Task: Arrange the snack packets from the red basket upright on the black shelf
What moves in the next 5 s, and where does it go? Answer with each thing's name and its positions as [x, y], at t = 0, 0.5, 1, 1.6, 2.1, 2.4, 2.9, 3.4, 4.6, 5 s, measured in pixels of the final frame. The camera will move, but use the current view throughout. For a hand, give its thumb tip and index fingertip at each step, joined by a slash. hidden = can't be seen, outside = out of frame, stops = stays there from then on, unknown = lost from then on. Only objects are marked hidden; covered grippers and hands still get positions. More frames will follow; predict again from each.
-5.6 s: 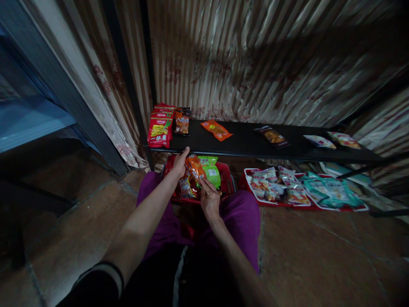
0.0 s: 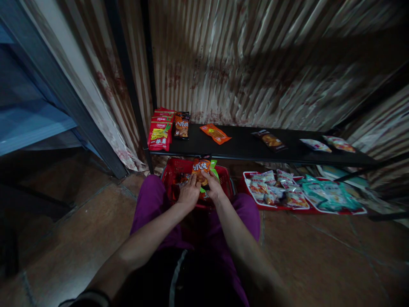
orange and black snack packet: [202, 171] [204, 170] [201, 170] [198, 166] [195, 165] [193, 156] [191, 139] [188, 138] [188, 141] [188, 141]
left hand: [196, 188]/[200, 185] [193, 181]/[191, 182] [192, 181]/[190, 179] [187, 180]/[187, 173] [187, 167]/[183, 162] [184, 156]/[180, 151] [182, 139]/[180, 132] [179, 138]/[179, 130] [180, 141]/[182, 132] [182, 141]/[182, 132]
right hand: [201, 171]/[204, 170] [207, 172]/[207, 172] [205, 172]/[205, 170] [197, 181]/[201, 165] [195, 173]/[198, 159] [192, 156]/[194, 149] [188, 135]/[190, 132] [185, 133]/[188, 131] [187, 132]/[192, 126] [187, 123]/[192, 121]

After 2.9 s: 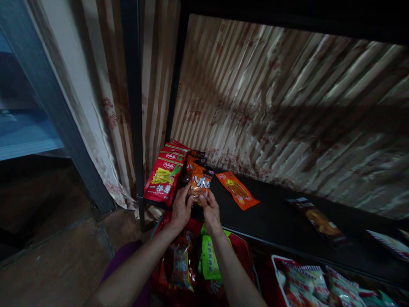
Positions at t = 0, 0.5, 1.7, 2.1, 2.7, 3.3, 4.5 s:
orange and black snack packet: [200, 183] [196, 178] [195, 180] [195, 180] [194, 180] stops
left hand: [190, 197]/[190, 184] [186, 191]/[188, 179] [187, 194]/[192, 182] [189, 194]/[192, 182] [189, 194]/[192, 181] [194, 200]/[197, 190] unknown
right hand: [200, 195]/[203, 187] [196, 187]/[199, 181] [199, 184]/[206, 177] [200, 171]/[207, 167] [199, 172]/[202, 168] [208, 199]/[207, 192] unknown

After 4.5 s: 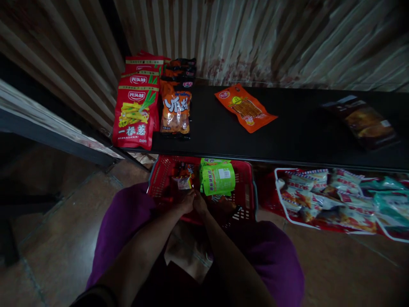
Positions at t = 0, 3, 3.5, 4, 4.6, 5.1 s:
orange and black snack packet: hidden [199, 205] [205, 195] [202, 196] [190, 203] [195, 194]

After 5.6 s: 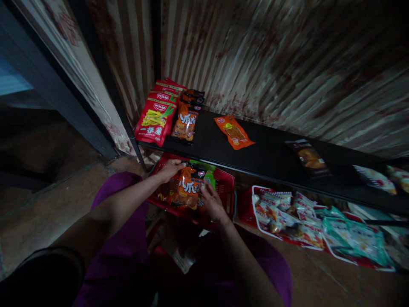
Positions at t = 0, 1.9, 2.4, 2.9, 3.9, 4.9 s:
orange and black snack packet: [189, 188] [206, 187] [201, 189] [203, 186] [199, 184] [191, 189]
left hand: [190, 165]/[186, 169] [200, 187]/[196, 189] [196, 189]/[195, 189] [197, 189]/[198, 188] [200, 193]/[198, 186] unknown
right hand: [202, 186]/[201, 180] [223, 175]/[220, 179] [206, 194]/[203, 191] [201, 203]/[205, 197] [198, 202]/[203, 193] [204, 202]/[202, 199]

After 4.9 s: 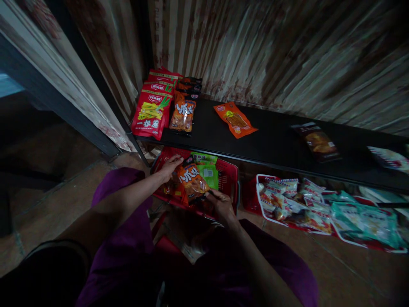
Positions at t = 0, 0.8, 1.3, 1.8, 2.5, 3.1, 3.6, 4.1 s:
orange and black snack packet: [192, 181] [189, 180] [187, 181] [191, 181] [187, 181] [192, 189] [193, 188] [188, 179]
right hand: [206, 193]/[204, 190] [204, 193]/[206, 188] [202, 192]/[200, 186] [201, 190]/[200, 185] [187, 200]/[181, 192] [208, 177]/[208, 177] [208, 174]/[208, 176] [200, 185]/[198, 186]

